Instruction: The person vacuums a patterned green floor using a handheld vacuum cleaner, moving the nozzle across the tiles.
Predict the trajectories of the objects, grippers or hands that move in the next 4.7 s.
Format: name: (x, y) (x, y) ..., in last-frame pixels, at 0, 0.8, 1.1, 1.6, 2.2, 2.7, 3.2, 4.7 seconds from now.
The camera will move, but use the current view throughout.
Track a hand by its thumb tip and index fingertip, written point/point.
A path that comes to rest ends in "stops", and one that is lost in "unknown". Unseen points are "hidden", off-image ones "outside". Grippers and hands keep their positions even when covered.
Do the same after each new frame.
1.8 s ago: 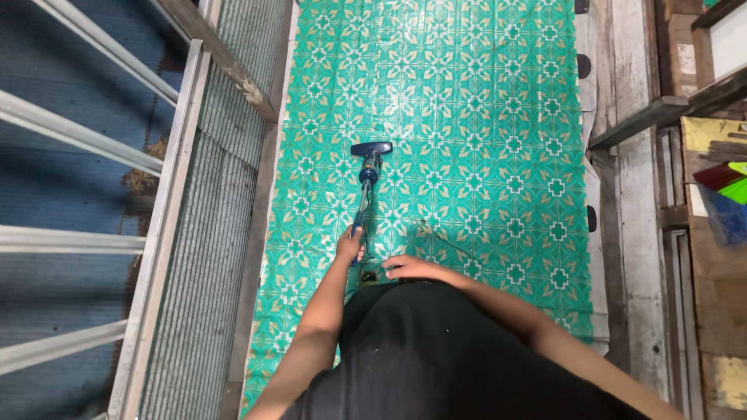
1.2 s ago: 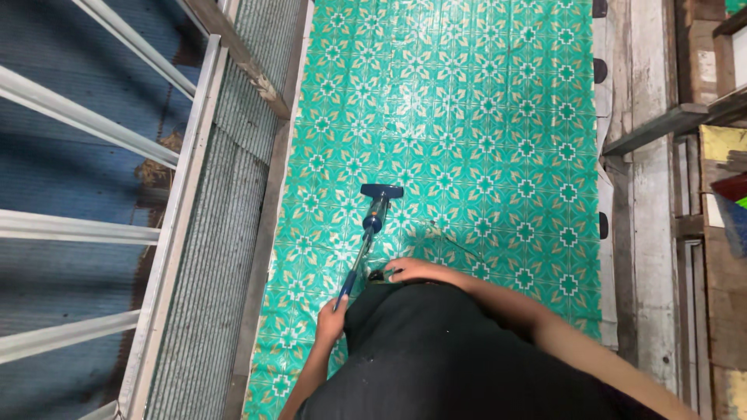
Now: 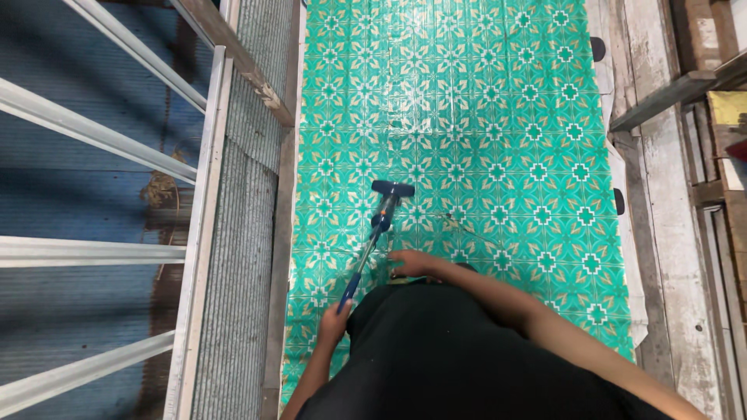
blue stick vacuum cleaner: (381, 223) (393, 177) (386, 212) (385, 211) (384, 197) (377, 224) (387, 174) (383, 207)
left hand: (351, 298)/(349, 309) (389, 238)/(382, 240) (367, 278)/(363, 288) (372, 270)/(368, 280) (371, 260)/(373, 255) (358, 291)/(355, 299) (387, 235)/(379, 234) (366, 279)/(358, 278)
right hand: (393, 273)/(386, 255) (399, 260)/(381, 238) (393, 282)/(371, 261) (394, 283)/(374, 260) (389, 278)/(361, 262) (381, 297)/(356, 283) (402, 252)/(377, 231) (385, 284)/(353, 273)

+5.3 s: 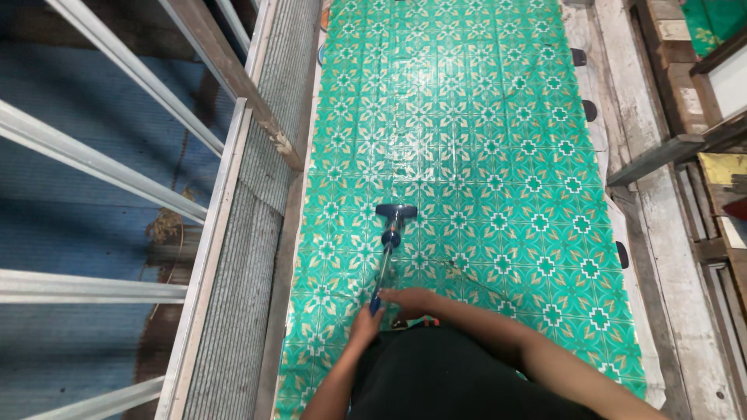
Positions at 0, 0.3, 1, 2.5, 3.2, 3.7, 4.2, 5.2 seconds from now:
blue stick vacuum cleaner: (390, 240) (395, 217) (386, 268) (390, 230) (380, 278) (390, 231) (401, 228) (420, 264)
left hand: (386, 304)/(376, 304) (394, 277)/(385, 276) (373, 343)/(364, 339) (389, 298)/(379, 293) (362, 353)/(352, 350) (397, 292)/(387, 287) (427, 291)/(425, 286) (431, 367)/(429, 363)
right hand: (399, 320)/(379, 294) (410, 302)/(388, 279) (393, 331)/(363, 325) (400, 310)/(374, 288) (383, 341)/(362, 330) (386, 297)/(387, 286) (404, 268)/(404, 278) (422, 298)/(425, 304)

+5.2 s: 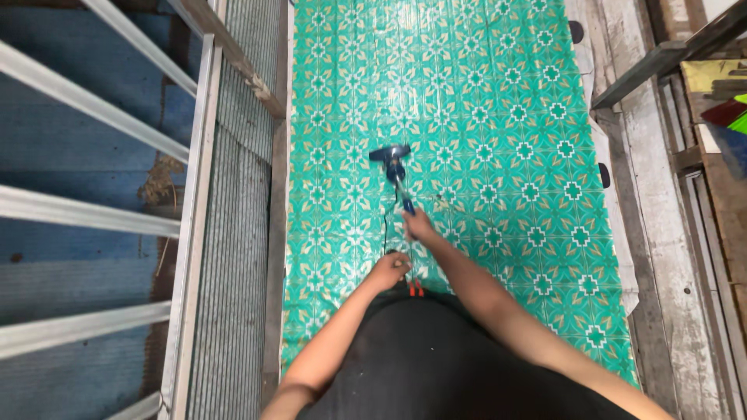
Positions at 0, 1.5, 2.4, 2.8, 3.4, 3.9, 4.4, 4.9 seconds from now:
blue stick vacuum cleaner: (397, 175) (366, 170) (372, 124) (387, 166) (387, 154) (386, 149) (391, 170) (389, 130)
left hand: (411, 266)/(410, 264) (147, 256)/(130, 214) (349, 166)/(356, 150) (389, 218)/(395, 210) (406, 231)/(424, 207) (397, 223)/(418, 196) (400, 238)/(425, 220) (397, 212)/(416, 182)
right hand: (400, 207)/(404, 214) (390, 232)/(396, 230) (384, 161)/(394, 162) (412, 226)/(417, 234) (409, 211)/(411, 210) (404, 206)/(414, 211) (410, 228)/(419, 233) (411, 184)/(420, 190)

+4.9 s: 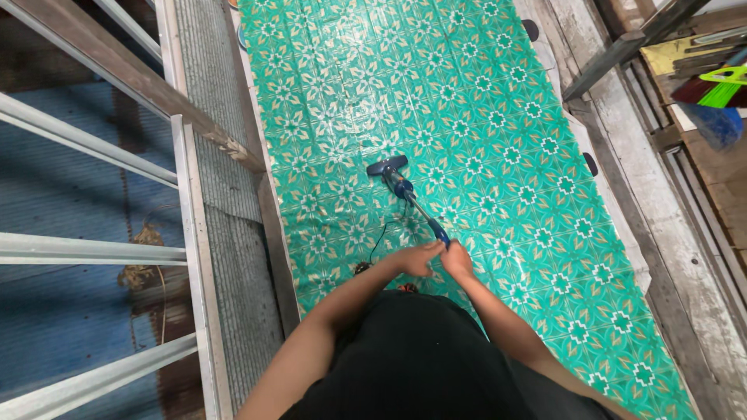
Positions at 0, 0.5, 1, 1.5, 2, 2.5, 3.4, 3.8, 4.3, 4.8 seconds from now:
blue stick vacuum cleaner: (404, 190) (443, 247) (423, 190) (444, 243) (450, 252) (412, 207) (384, 216) (390, 204) (430, 238) (412, 168)
left hand: (435, 276)/(446, 240) (451, 307)/(465, 282) (446, 305)/(452, 279) (457, 313)/(465, 287) (460, 313)/(467, 288) (447, 305)/(455, 279) (429, 286)/(422, 252) (437, 287)/(436, 249) (450, 313)/(466, 281) (437, 300)/(447, 267)
right hand: (441, 243)/(450, 244) (493, 322)/(499, 330) (452, 223)/(456, 245) (486, 312)/(493, 328) (508, 324)/(512, 339) (453, 269)/(455, 269) (421, 261)/(431, 263) (435, 257)/(443, 260) (472, 317)/(475, 321) (430, 204)/(435, 210)

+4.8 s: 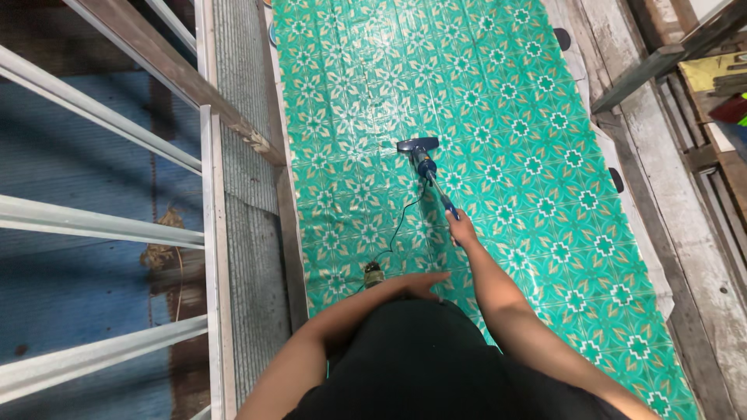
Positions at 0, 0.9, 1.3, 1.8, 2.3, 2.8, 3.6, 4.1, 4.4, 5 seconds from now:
blue stick vacuum cleaner: (427, 170) (434, 235) (407, 178) (418, 243) (402, 222) (379, 173) (385, 194) (363, 147) (378, 191) (381, 195)
left hand: (443, 304)/(455, 271) (457, 309)/(469, 276) (433, 297)/(437, 269) (451, 303)/(458, 271) (439, 295)/(447, 265) (410, 260)/(414, 229) (405, 257)/(416, 230) (390, 251)/(396, 224) (399, 254)/(406, 230) (406, 265)/(417, 244)
right hand: (443, 208)/(447, 214) (479, 316)/(480, 299) (427, 222)/(433, 205) (463, 320)/(467, 294) (435, 289)/(439, 262) (405, 222)/(414, 199) (427, 256)/(435, 249) (390, 182)/(392, 184) (423, 249)/(426, 246) (420, 252)/(431, 245)

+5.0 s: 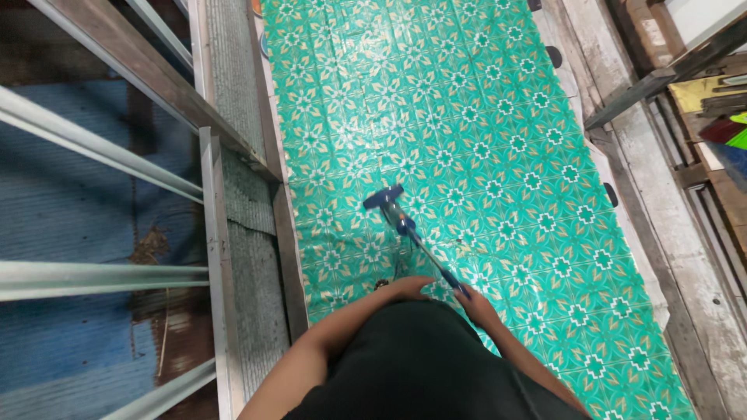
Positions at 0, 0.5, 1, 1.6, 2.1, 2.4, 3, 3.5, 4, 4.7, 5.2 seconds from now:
blue stick vacuum cleaner: (405, 226) (387, 192) (429, 269) (390, 200) (405, 234) (417, 254) (376, 197) (382, 230) (367, 179) (385, 257) (385, 203)
left hand: (436, 302)/(444, 277) (426, 302)/(429, 278) (440, 303)/(446, 280) (429, 284)/(426, 250) (444, 298)/(440, 267) (445, 303)/(449, 274) (404, 255)/(406, 245) (403, 273)/(407, 276) (376, 224)/(377, 234) (383, 334)/(384, 344) (389, 252)/(394, 266)
right hand: (451, 289)/(459, 278) (416, 235)/(417, 237) (484, 355)/(485, 335) (420, 246)/(423, 248) (441, 291)/(447, 294) (467, 312)/(471, 315) (397, 236)/(393, 250) (395, 307)/(387, 291) (375, 245)/(374, 233) (405, 291)/(398, 277) (407, 267)/(395, 254)

